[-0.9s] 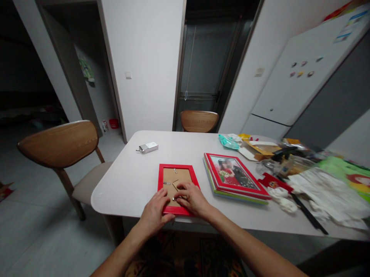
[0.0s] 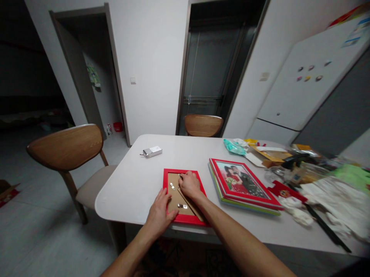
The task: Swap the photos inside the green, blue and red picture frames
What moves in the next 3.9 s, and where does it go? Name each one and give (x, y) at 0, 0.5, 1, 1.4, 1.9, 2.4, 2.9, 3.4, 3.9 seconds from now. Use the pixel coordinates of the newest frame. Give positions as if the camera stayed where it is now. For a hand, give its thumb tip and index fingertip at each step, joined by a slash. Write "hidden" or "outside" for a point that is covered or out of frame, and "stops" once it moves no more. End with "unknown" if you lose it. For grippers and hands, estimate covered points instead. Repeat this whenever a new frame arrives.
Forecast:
brown backing board with stand: (180, 197) (185, 197) (186, 194) (187, 193) (151, 188) (147, 194) (142, 197) stops
purple wedding photo with cream back: hidden hidden hidden hidden (187, 195) (187, 196) (189, 190) (162, 189) (164, 193)
left hand: (175, 211)/(173, 196) (175, 211)/(173, 197) (175, 211)/(172, 196) (175, 206)/(170, 189) (141, 192)/(141, 189) (135, 197)/(131, 185) (205, 214)/(205, 195) (151, 197)/(145, 180) (150, 201)/(146, 187)
right hand: (181, 178)/(181, 178) (199, 192)/(194, 188) (190, 203)/(191, 196) (193, 199)/(191, 190) (199, 194)/(198, 185) (205, 197)/(205, 181) (203, 189)/(206, 176) (207, 196)/(205, 183) (205, 198)/(202, 190)

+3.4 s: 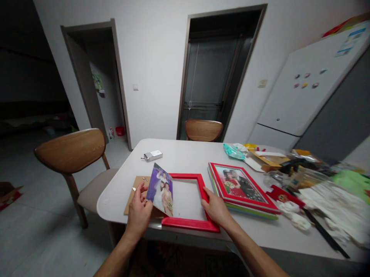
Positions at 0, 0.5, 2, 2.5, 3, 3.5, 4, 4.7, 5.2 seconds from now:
red picture frame: (187, 201) (187, 201) (185, 200) (185, 200) (185, 200) (185, 200) (185, 200) (185, 200) (181, 196)
brown backing board with stand: (140, 193) (140, 193) (140, 193) (140, 193) (140, 193) (145, 198) (141, 193) (181, 197) (180, 195)
purple wedding photo with cream back: (161, 191) (164, 195) (171, 181) (190, 198) (185, 196) (183, 197) (185, 197) hidden hidden
left hand: (150, 198)/(145, 182) (150, 202)/(146, 189) (166, 188)/(166, 179) (174, 209)/(172, 192) (180, 220)/(180, 206) (145, 220)/(141, 201) (140, 218)/(138, 201) (182, 219)/(181, 206) (178, 226)/(176, 216)
right hand: (205, 199)/(203, 187) (203, 201)/(200, 193) (182, 184)/(180, 180) (200, 191)/(193, 185) (194, 189)/(194, 190) (177, 195)/(176, 189) (154, 212)/(150, 197) (198, 213)/(192, 203) (188, 217)/(182, 210)

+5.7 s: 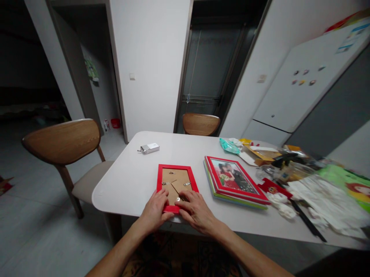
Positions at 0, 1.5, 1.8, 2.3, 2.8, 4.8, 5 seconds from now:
red picture frame: (177, 188) (178, 189) (177, 188) (179, 190) (179, 188) (189, 174) (183, 163)
brown backing board with stand: (176, 186) (177, 188) (177, 188) (178, 190) (178, 190) (180, 168) hidden
crumpled white tissue: (278, 199) (278, 199) (278, 199) (278, 199) (278, 199) hidden (257, 237)
left hand: (173, 215)/(170, 207) (171, 217)/(170, 207) (171, 216)/(171, 206) (171, 219)/(170, 207) (171, 219)/(171, 206) (170, 192)/(164, 189) (166, 183)/(159, 181)
right hand: (181, 209)/(175, 204) (168, 181)/(165, 181) (167, 181)/(165, 182) (173, 174)/(173, 174) (175, 170)/(176, 171) unknown

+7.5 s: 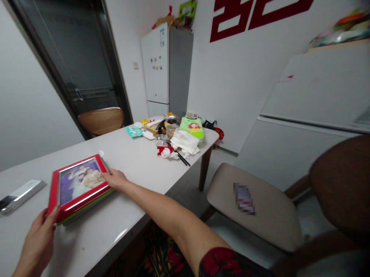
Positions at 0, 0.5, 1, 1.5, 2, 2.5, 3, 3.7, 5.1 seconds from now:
red picture frame: (80, 182) (75, 189) (76, 190) (76, 185) (76, 188) (74, 184) (8, 222) (8, 222) (64, 193)
purple wedding photo with cream back: (80, 180) (77, 187) (77, 188) (77, 182) (77, 185) (74, 181) (22, 208) (22, 208) hidden
stack of red, green and blue picture frames: (86, 208) (75, 216) (79, 216) (83, 207) (86, 209) (87, 202) (77, 181) stops
right hand: (104, 173)/(106, 176) (105, 181)/(102, 182) (100, 196)/(105, 178) (102, 194)/(99, 180) (105, 198)/(100, 182) (106, 193)/(98, 179) (36, 173)/(47, 132) (26, 134)/(40, 169) (80, 209)/(74, 191)

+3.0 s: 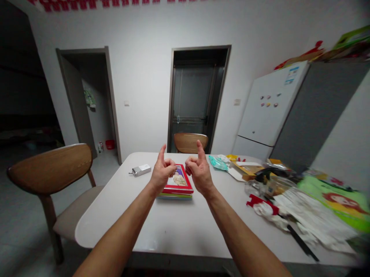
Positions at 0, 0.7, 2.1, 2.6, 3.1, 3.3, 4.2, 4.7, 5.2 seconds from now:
red picture frame: (176, 180) (176, 180) (218, 187) (188, 231) (180, 226) stops
brown backing board with stand: hidden hidden hidden (189, 228) (179, 223) (177, 222) stops
left hand: (176, 167)/(164, 147) (163, 142)/(173, 162) unknown
right hand: (187, 164)/(196, 144) (191, 143)/(188, 163) (216, 202)/(212, 188) (175, 271)/(167, 253) (157, 268)/(152, 247) (177, 247)/(171, 230) (191, 216)/(189, 217) (163, 218)/(162, 220) (185, 246)/(175, 244)

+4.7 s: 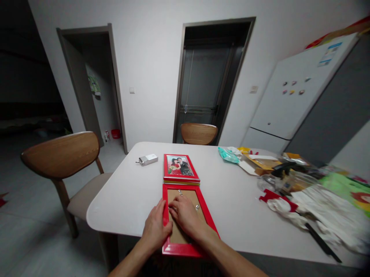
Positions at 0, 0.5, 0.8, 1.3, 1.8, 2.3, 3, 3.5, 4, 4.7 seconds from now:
left hand: (168, 220)/(166, 200) (168, 220)/(166, 199) (168, 220)/(165, 200) (168, 220)/(165, 200) (169, 221)/(165, 200) (169, 220)/(165, 199) (169, 220)/(165, 199) (170, 221)/(166, 199) (169, 219)/(165, 198) (168, 212)/(164, 195)
right hand: (171, 208)/(171, 210) (196, 237)/(185, 234) (187, 234)/(183, 231) (180, 194)/(178, 192) (179, 211)/(175, 210) (181, 209)/(178, 207) (184, 225)/(180, 219) (191, 234)/(183, 226) (190, 231)/(182, 226) (272, 200)/(274, 192)

